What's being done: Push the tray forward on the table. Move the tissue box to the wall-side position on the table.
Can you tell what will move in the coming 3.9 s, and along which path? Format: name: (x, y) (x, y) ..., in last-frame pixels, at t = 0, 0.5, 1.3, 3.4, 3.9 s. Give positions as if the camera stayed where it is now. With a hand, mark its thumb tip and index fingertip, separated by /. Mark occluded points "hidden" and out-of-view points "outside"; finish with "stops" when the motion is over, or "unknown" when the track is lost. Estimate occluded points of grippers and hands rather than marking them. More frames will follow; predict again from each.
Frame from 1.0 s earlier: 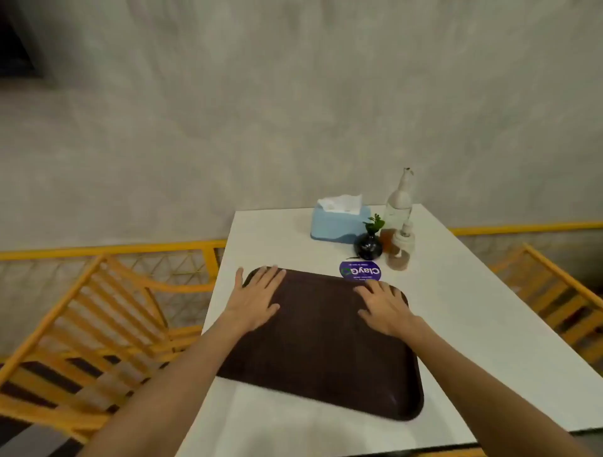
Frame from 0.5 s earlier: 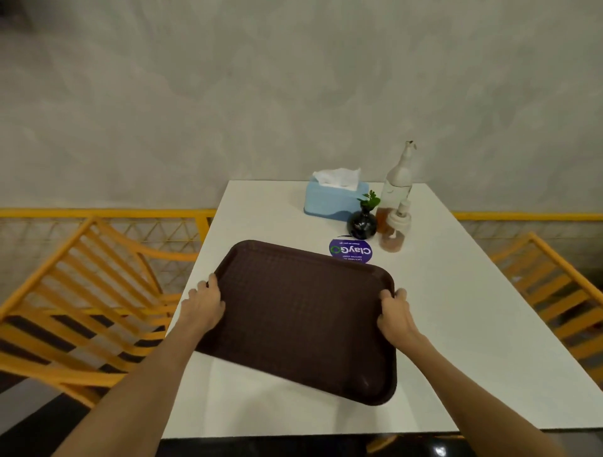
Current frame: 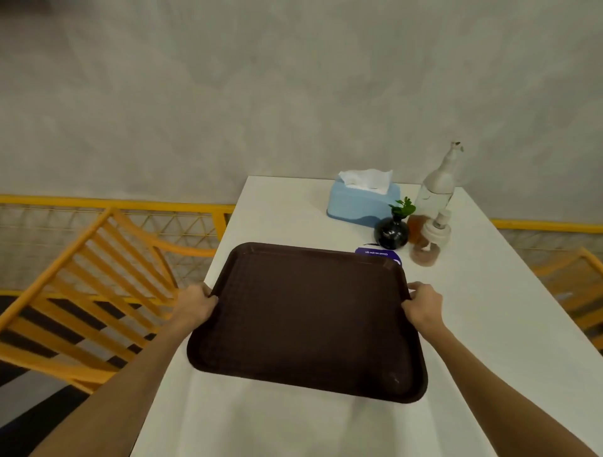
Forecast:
dark brown plastic tray: (311, 318) (301, 293) (310, 302) (291, 278) (291, 278)
light blue tissue box: (363, 202) (363, 202) (363, 202) (346, 193) (286, 179)
left hand: (215, 297)/(212, 304) (209, 275)/(206, 277) (216, 294)/(213, 288) (327, 185)/(325, 191) (266, 176)/(265, 179)
right hand: (410, 306)/(408, 289) (385, 273)/(384, 258) (391, 280)/(395, 266) (369, 187)/(373, 189) (307, 175)/(311, 176)

